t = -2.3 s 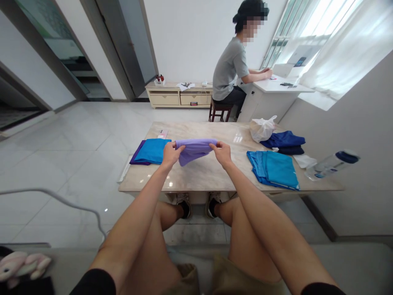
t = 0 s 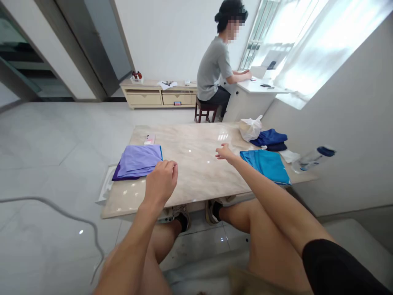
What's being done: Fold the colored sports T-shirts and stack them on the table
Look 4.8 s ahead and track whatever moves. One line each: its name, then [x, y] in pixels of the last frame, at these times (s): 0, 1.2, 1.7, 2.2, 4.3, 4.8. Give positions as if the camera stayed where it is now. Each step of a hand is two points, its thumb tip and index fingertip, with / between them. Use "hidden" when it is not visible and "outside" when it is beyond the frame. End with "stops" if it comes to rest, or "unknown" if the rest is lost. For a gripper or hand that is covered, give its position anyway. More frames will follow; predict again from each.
turquoise T-shirt with white print: [270, 165] [271, 160] [232, 152] [196, 167] [201, 117] [199, 144]
left hand: [174, 166]/[176, 167] [252, 161]/[249, 163] [204, 161]/[201, 147] [190, 157]/[191, 156] [156, 121]/[155, 116] unknown
right hand: [214, 152]/[219, 145] [266, 165]/[265, 166] [222, 142]/[220, 143] [231, 135]/[232, 140] [238, 108]/[240, 110] [233, 159]/[230, 161]

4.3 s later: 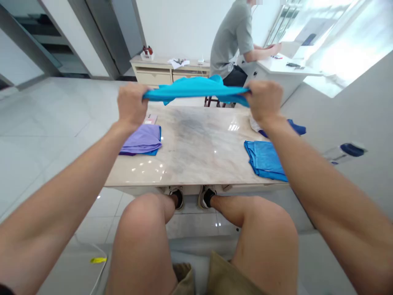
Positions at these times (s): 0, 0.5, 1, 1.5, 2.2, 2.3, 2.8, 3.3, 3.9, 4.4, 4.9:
turquoise T-shirt with white print: [196, 90] [199, 127] [203, 163] [202, 165] [201, 164] [201, 161] [200, 160] [203, 155] stops
right hand: [246, 83]/[249, 88] [235, 147]/[231, 149] [224, 169]/[223, 162] [224, 166]/[227, 161] [214, 156]/[225, 149] [214, 151]/[223, 145] [215, 139]/[220, 132] [225, 197]/[214, 195] [213, 196]/[217, 192] [219, 191]/[225, 194] unknown

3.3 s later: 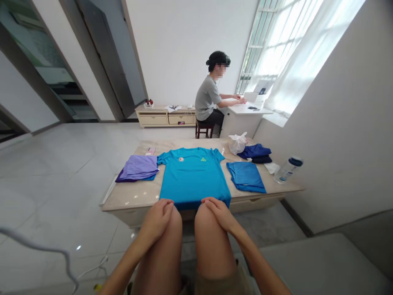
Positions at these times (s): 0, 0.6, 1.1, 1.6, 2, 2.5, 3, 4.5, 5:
turquoise T-shirt with white print: [193, 175] [193, 175] [193, 175] [193, 175] [193, 177] [193, 185] stops
left hand: [170, 205]/[175, 206] [173, 196]/[166, 201] [166, 196]/[160, 200] [179, 183]/[177, 184] [174, 187]/[177, 182] unknown
right hand: [206, 203]/[200, 205] [198, 204]/[203, 203] [203, 200]/[209, 204] unknown

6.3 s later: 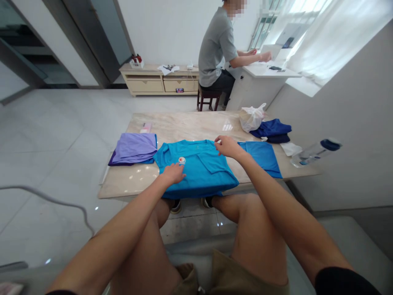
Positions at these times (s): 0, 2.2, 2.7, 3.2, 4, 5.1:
left hand: [185, 175]/[182, 169] [181, 156]/[181, 155] [186, 173]/[188, 163] unknown
right hand: [216, 145]/[214, 144] [223, 152]/[222, 156] [221, 162]/[217, 159] [220, 172]/[214, 164] [204, 211]/[207, 207] [208, 216]/[199, 219]

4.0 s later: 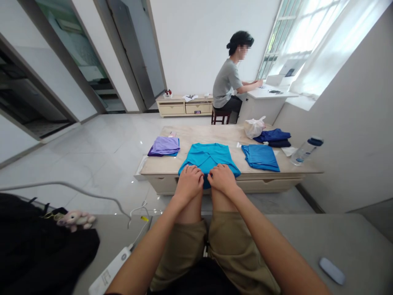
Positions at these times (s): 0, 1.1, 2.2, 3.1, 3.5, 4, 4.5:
turquoise T-shirt with white print: [209, 160] [209, 160] [209, 160] [209, 149] stops
left hand: [202, 176]/[203, 177] [188, 174]/[195, 169] [182, 163]/[187, 166] [193, 125]/[191, 126] [187, 154]/[186, 153] [200, 165]/[201, 167] [194, 170]/[196, 172]
right hand: [209, 173]/[212, 176] [210, 169]/[205, 172] [226, 162]/[221, 165] [224, 121]/[226, 125] [232, 152]/[231, 150] [219, 166]/[216, 162] [212, 178]/[212, 169]

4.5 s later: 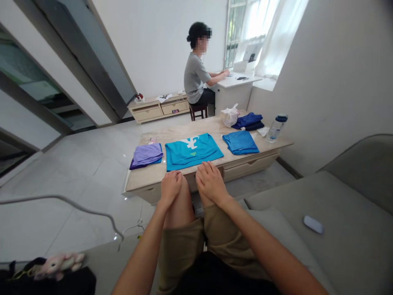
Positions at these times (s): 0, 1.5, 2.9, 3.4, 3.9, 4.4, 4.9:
turquoise T-shirt with white print: [193, 151] [193, 151] [185, 151] [191, 156] [182, 157] [182, 159] [185, 164]
left hand: [179, 174]/[182, 175] [197, 153]/[196, 154] [203, 147]/[203, 148] [204, 151]/[204, 154] [176, 158]/[173, 161] [173, 161]/[170, 163] [179, 161]/[174, 166]
right hand: [198, 178]/[197, 168] [218, 147]/[218, 147] [205, 139]/[206, 143] [208, 143]/[209, 143] [179, 143]/[179, 146] [194, 154]/[195, 155] [194, 161]/[198, 159]

